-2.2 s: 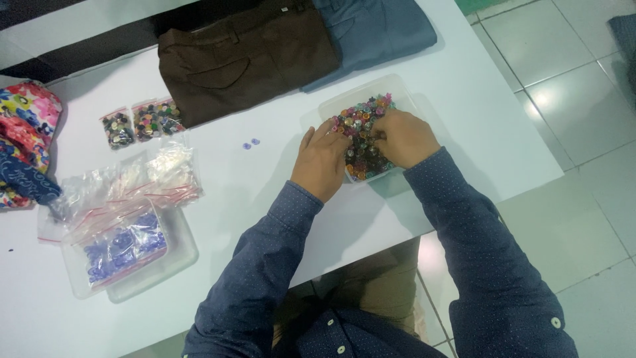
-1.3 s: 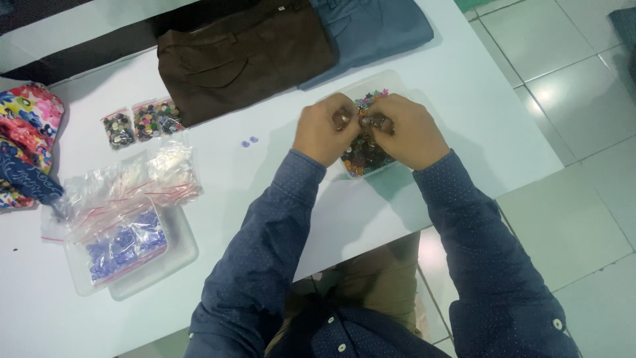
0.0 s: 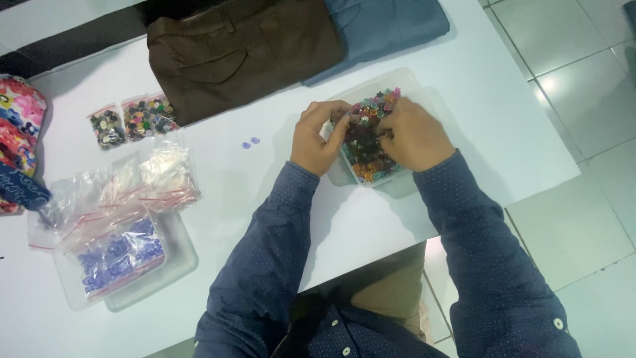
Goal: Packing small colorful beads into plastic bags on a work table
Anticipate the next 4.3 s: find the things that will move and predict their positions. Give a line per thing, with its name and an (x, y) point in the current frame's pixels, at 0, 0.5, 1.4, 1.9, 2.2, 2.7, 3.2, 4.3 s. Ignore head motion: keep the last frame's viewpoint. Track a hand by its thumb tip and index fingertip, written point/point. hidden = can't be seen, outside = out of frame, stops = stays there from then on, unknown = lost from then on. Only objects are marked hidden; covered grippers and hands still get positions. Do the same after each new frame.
left hand: (344, 115)/(352, 105) (344, 116)/(350, 107) (352, 133)/(356, 130) (359, 143)/(366, 132) (358, 143)/(367, 135) (352, 144)/(357, 141) (356, 149)/(361, 151) (360, 144)/(364, 144)
right hand: (380, 140)/(383, 127) (373, 143)/(365, 137) (376, 163)/(362, 152) (388, 136)/(371, 111) (397, 155)/(382, 144) (404, 160)/(400, 162) (386, 152)/(377, 136) (404, 123)/(402, 121)

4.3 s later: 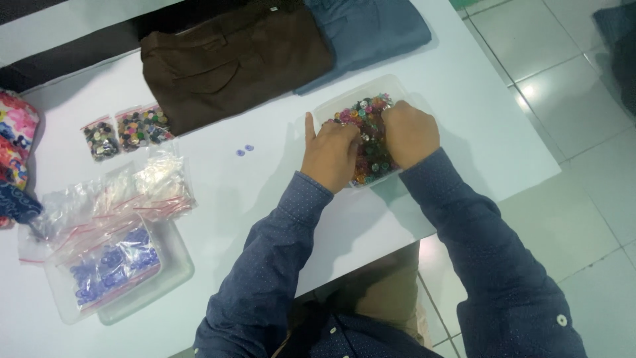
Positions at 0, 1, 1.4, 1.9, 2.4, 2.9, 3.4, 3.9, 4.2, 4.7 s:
small purple button: hidden hidden hidden (352, 129) (286, 179) (239, 185) (240, 162) (241, 162) (243, 161) (246, 162)
small purple button: hidden hidden (364, 127) (358, 128) (292, 179) (250, 179) (245, 161) (244, 159) (249, 157) (256, 158)
left hand: (353, 147)/(357, 147) (351, 142)/(357, 137) (352, 142)/(359, 134) (349, 140)/(351, 131) (284, 185)/(283, 178) (236, 193)/(234, 187) (237, 171)/(238, 164) (237, 170)/(237, 163) (240, 171)/(237, 163) (234, 175)/(228, 166)
right hand: (394, 126)/(392, 124) (374, 139)/(365, 130) (374, 134)/(368, 126) (364, 140)/(360, 130) (293, 188)/(285, 177) (252, 183)/(246, 176) (249, 165)/(247, 161) (249, 163)/(248, 158) (252, 162)/(250, 157) (263, 169)/(262, 156)

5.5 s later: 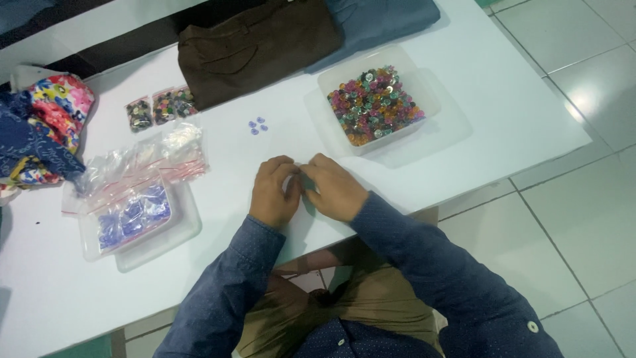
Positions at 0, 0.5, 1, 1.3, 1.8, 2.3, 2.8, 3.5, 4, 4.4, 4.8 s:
left hand: (295, 176)/(299, 172) (340, 98)/(359, 90) (334, 103)/(353, 96) (334, 102)/(348, 94) (364, 130)/(362, 127) (344, 120)/(350, 110) (329, 107)/(341, 98) (353, 90)/(359, 84) (344, 81)/(342, 76) (344, 92)/(341, 88) (345, 96)/(344, 90)
right hand: (307, 189)/(300, 172) (352, 98)/(367, 139) (370, 67)/(369, 92) (387, 55)/(376, 77) (400, 87)/(392, 79) (388, 110)/(384, 105) (386, 108)/(385, 101) (361, 83)/(359, 73) (370, 69)/(359, 65) (360, 115)/(354, 102) (394, 90)/(384, 87)

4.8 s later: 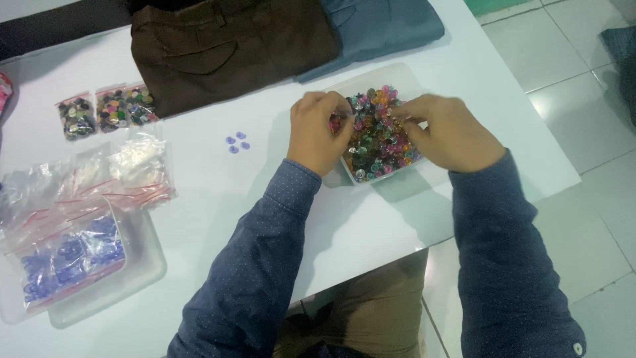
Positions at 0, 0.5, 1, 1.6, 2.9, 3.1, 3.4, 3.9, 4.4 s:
small purple button: (352, 115) (356, 111) (354, 109) (341, 109) (241, 161) (240, 161) (240, 162) (234, 163) (230, 162)
small purple button: hidden (376, 108) (368, 112) (369, 102) (249, 157) (250, 158) (252, 158) (249, 158) (245, 153)
left hand: (349, 120)/(349, 114) (351, 119)/(354, 110) (348, 119)/(356, 108) (337, 117)/(338, 108) (233, 174)/(236, 165) (234, 173)/(235, 163) (231, 172)/(232, 163) (229, 171)/(226, 162) (224, 167)/(222, 161)
right hand: (410, 123)/(396, 116) (382, 109)/(378, 105) (372, 117)/(365, 108) (376, 118)/(371, 107) (245, 165)/(237, 158) (242, 166)/(234, 157) (246, 162)/(238, 155) (240, 162)/(236, 157) (244, 156)/(240, 151)

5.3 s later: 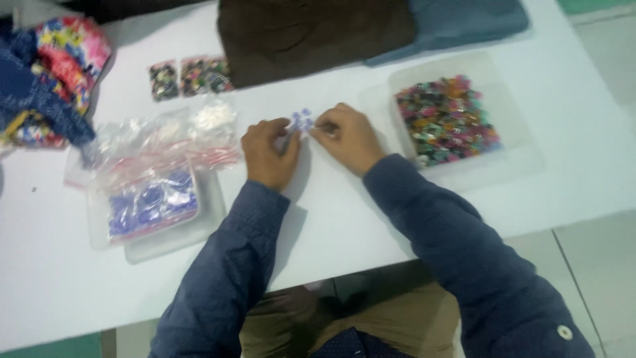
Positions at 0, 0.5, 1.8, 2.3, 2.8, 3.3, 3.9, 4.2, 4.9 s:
left hand: (298, 135)/(289, 125) (332, 170)/(342, 154) (420, 134)/(435, 88) (436, 131)/(450, 113) (423, 138)/(427, 138) (403, 117)/(408, 108) (409, 119)/(415, 108) (412, 121)/(415, 109) (414, 119)/(421, 107)
right hand: (315, 132)/(316, 125) (346, 186)/(343, 174) (479, 114)/(454, 100) (537, 102)/(508, 87) (488, 121)/(466, 111) (465, 91)/(447, 88) (467, 113)/(457, 109) (487, 95)/(480, 86) (481, 100)/(471, 90)

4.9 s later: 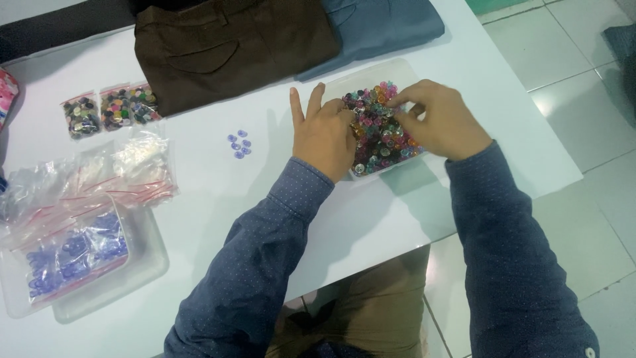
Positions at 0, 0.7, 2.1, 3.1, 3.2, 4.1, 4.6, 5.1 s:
left hand: (345, 133)/(350, 121) (356, 127)/(367, 112) (366, 120)/(375, 93) (347, 119)/(355, 112) (345, 119)/(350, 112) (333, 101)/(343, 92) (337, 108)/(346, 101) (333, 120)/(353, 119)
right hand: (401, 111)/(391, 102) (389, 116)/(378, 98) (380, 111)/(371, 96) (390, 113)/(388, 110) (389, 113)/(389, 110) (387, 130)/(391, 119) (379, 137)/(369, 130) (431, 140)/(395, 146)

